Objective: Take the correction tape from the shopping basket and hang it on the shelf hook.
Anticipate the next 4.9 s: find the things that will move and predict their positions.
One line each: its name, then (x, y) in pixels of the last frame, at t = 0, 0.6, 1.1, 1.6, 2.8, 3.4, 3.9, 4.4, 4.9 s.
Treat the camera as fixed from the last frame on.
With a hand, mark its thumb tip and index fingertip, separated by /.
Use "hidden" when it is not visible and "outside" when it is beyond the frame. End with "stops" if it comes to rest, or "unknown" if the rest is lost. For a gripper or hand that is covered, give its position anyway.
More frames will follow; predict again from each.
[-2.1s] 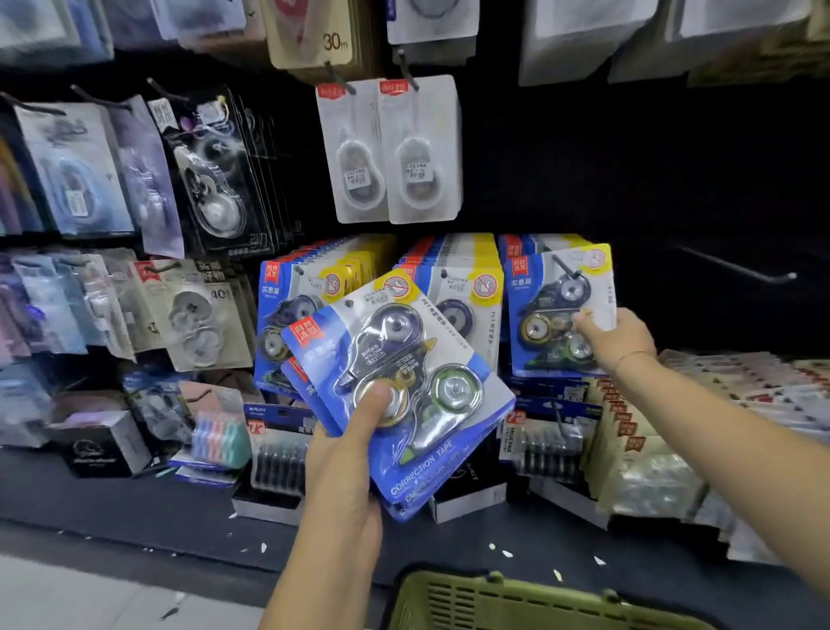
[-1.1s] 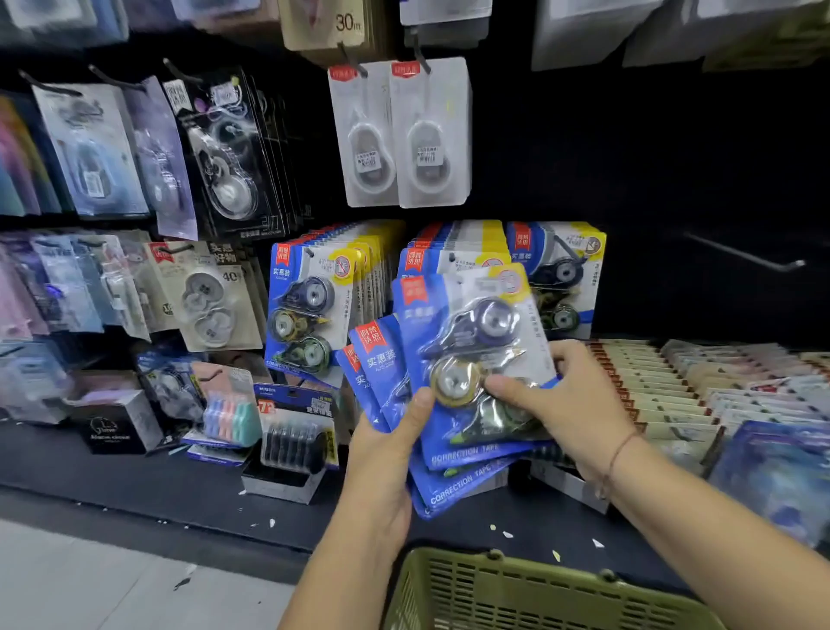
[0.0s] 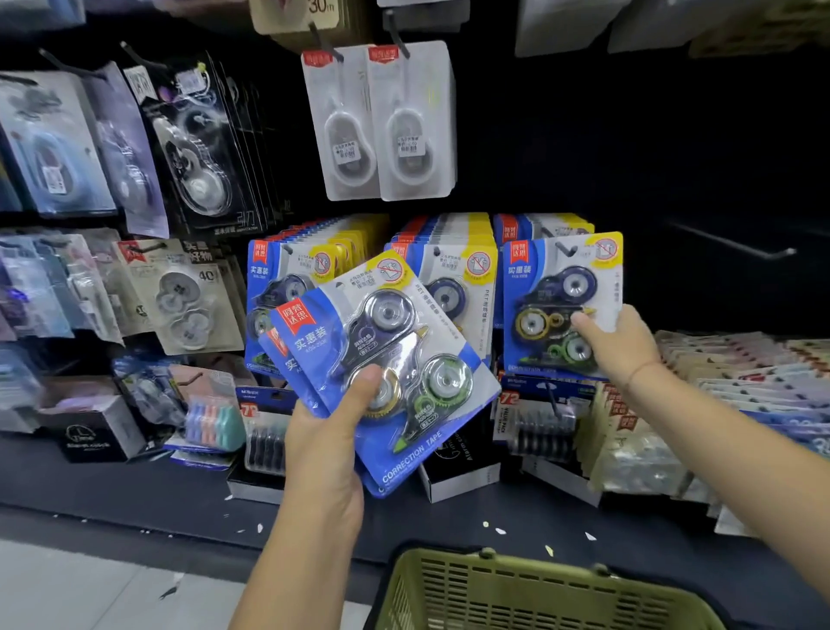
blue correction tape pack: (562, 305) (539, 281) hidden hidden hidden hidden hidden hidden hidden
blue correction tape pack: (386, 360) (429, 363) (524, 327) (590, 326) (556, 276) hidden hidden hidden hidden
blue correction tape pack: hidden hidden (413, 396) (387, 383) (520, 410) (640, 311) (559, 282) hidden hidden
left hand: (376, 378)/(357, 346) (412, 379)/(394, 349) (381, 369)/(396, 357) (342, 359)/(353, 357) (452, 389)/(466, 387) (493, 319)/(466, 256) (493, 326)/(467, 262) (387, 626)/(364, 623) (384, 628)/outside
right hand: (575, 310)/(591, 312) (513, 308)/(514, 315) (543, 348)/(558, 338) (609, 331)/(624, 330) (530, 413)/(508, 397) (614, 308)/(616, 316) (571, 296)/(586, 327) outside outside

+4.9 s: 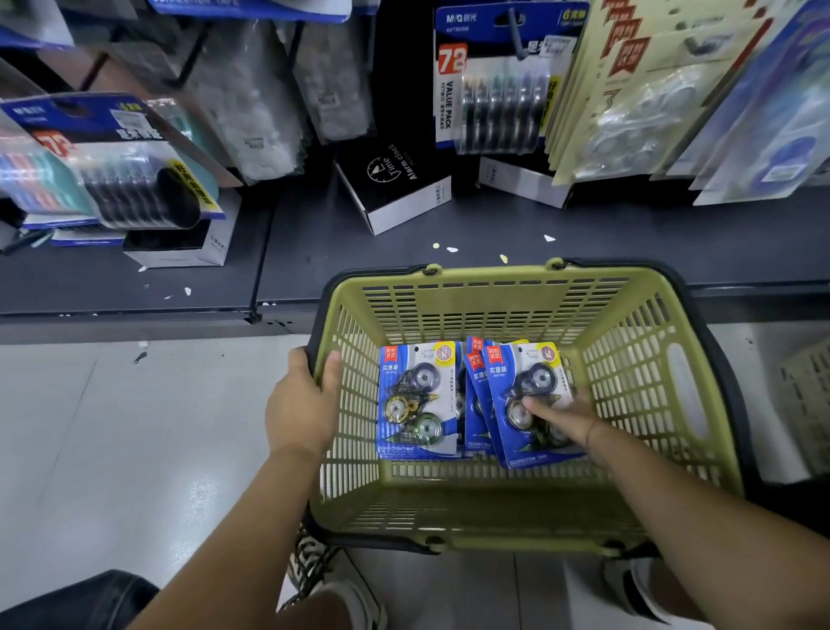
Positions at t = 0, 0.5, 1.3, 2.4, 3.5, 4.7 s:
blue correction tape pack: (533, 403) (502, 405) (556, 208) outside hidden hidden
left hand: (328, 352)/(314, 373) (330, 352)/(315, 372) (413, 167)/(465, 193) outside outside outside
right hand: (519, 404)/(552, 392) (484, 400)/(504, 400) (558, 215)/(535, 173) outside outside outside

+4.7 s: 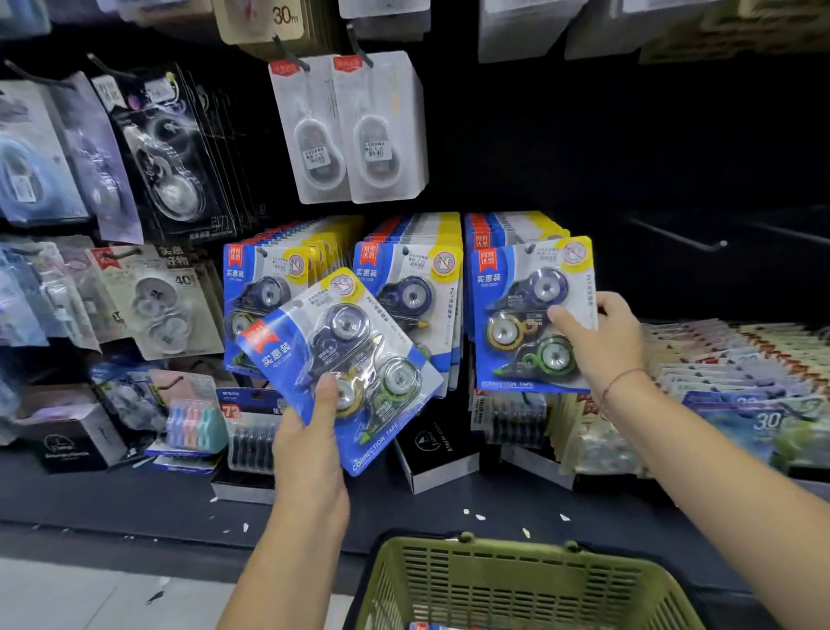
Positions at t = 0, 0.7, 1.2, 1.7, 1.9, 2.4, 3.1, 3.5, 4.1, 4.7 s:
blue correction tape pack: (534, 314) (520, 277) hidden hidden hidden hidden hidden hidden hidden hidden
blue correction tape pack: (342, 368) (435, 372) (545, 310) (539, 314) (541, 319) (520, 296) (516, 322) stops
left hand: (329, 375)/(334, 367) (410, 378)/(415, 369) (456, 312)/(429, 270) (460, 320)/(433, 262) (459, 320)/(434, 262) (461, 320)/(431, 263) (374, 605)/(354, 620) stops
right hand: (551, 303)/(572, 301) (510, 319)/(520, 317) (564, 301)/(582, 299) (558, 304)/(576, 302) (560, 304)/(578, 305) (539, 283)/(569, 303) outside outside outside outside

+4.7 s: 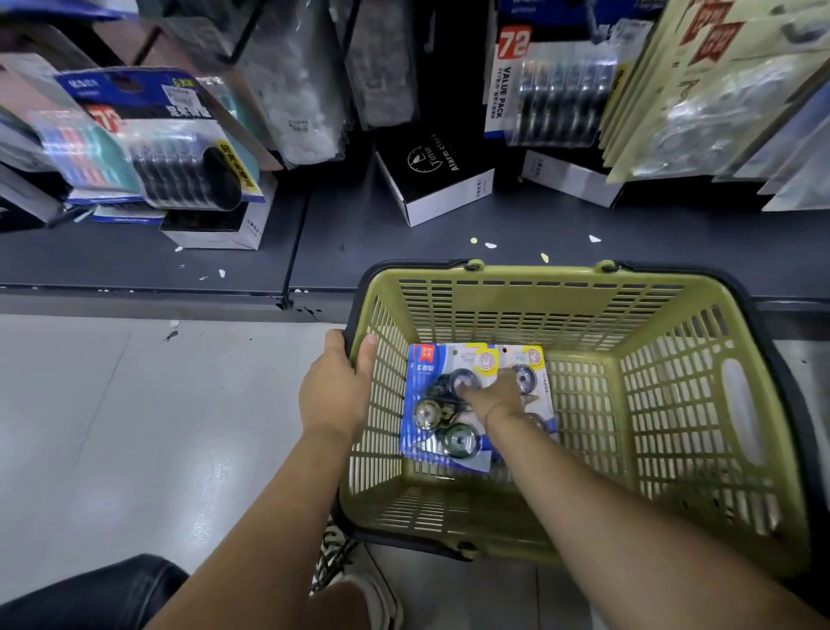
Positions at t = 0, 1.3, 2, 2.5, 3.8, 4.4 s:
blue correction tape pack: (449, 404) (507, 396) (510, 404) outside hidden outside
left hand: (367, 333)/(352, 351) (369, 332)/(352, 350) (369, 334)/(353, 352) (438, 206)/(519, 242) unknown
right hand: (455, 383)/(496, 372) (509, 382)/(527, 383) (504, 394)/(512, 389) (700, 241)/(643, 182) outside outside

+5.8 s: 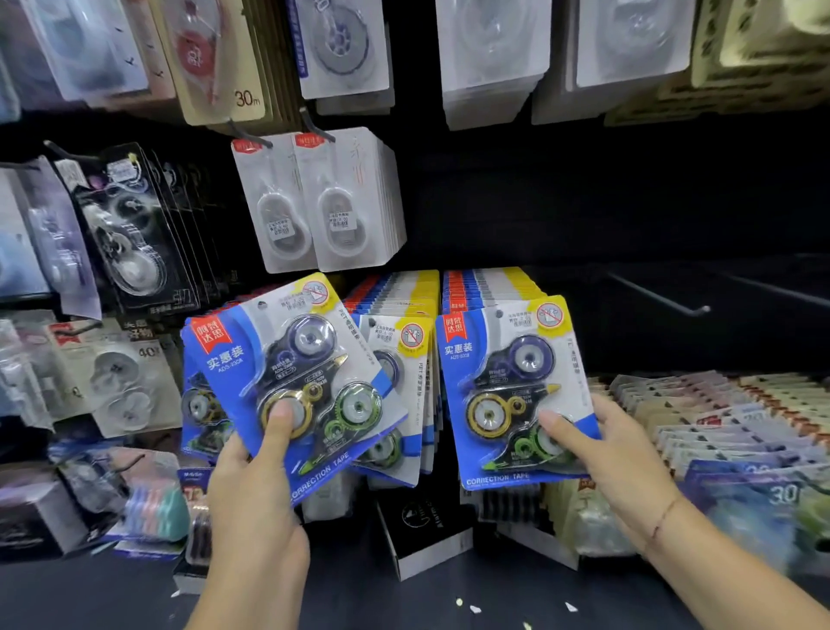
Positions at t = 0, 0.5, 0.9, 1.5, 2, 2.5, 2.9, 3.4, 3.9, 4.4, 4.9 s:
blue correction tape pack: (516, 391) (515, 378) (520, 367) hidden hidden hidden hidden hidden hidden hidden hidden
blue correction tape pack: (296, 387) (335, 383) (437, 395) (528, 390) (509, 387) (506, 379) (506, 379) (506, 379) (506, 379) (506, 379) hidden
blue correction tape pack: outside outside outside outside outside outside outside outside outside (487, 585) (549, 411)
left hand: (285, 399)/(286, 395) (320, 397)/(320, 388) (420, 417)/(418, 396) (444, 443)/(408, 372) (438, 455)/(411, 385) outside/(332, 622) outside outside outside (387, 530)/(469, 517) (367, 476)/(397, 452)
right hand: (539, 413)/(541, 400) (536, 393)/(546, 410) (520, 404)/(521, 395) (550, 402)/(556, 397) (530, 405)/(532, 424) outside outside outside outside (536, 583)/(540, 535) (563, 441)/(564, 420)

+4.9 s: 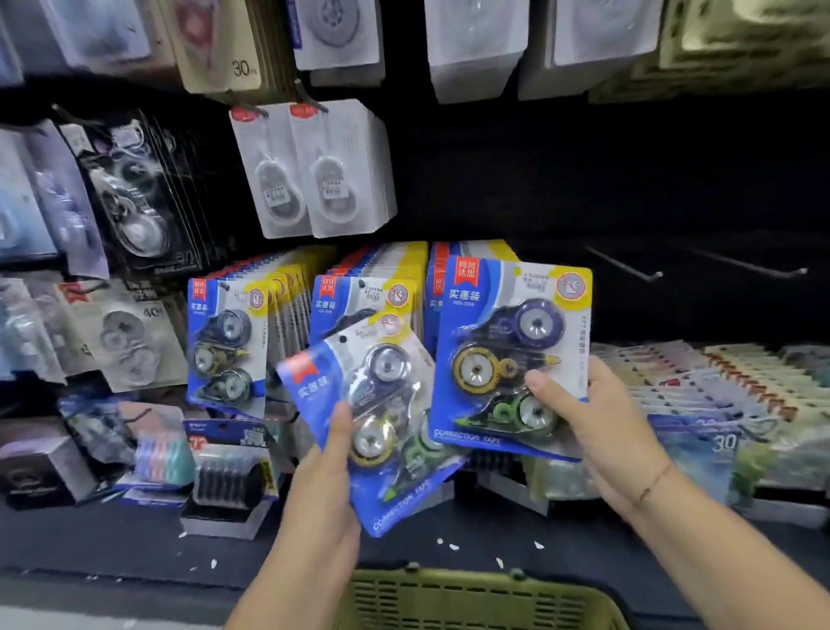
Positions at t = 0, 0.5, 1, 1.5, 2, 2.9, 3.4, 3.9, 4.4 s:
blue correction tape pack: (512, 357) (482, 347) stops
blue correction tape pack: (376, 420) (308, 393) (331, 396) (501, 386) (677, 344) (569, 281) (564, 312) hidden hidden
left hand: (354, 408)/(382, 394) (271, 379)/(290, 373) (289, 378)/(305, 378) (469, 364)/(477, 367) (525, 300)/(495, 259) (527, 317)/(495, 276) (480, 519)/(462, 476) outside outside
right hand: (523, 381)/(526, 367) (494, 351)/(500, 346) (489, 357)/(487, 359) (536, 382)/(525, 380) (689, 343)/(700, 344) (582, 278)/(606, 292) (603, 465)/(607, 458) outside outside

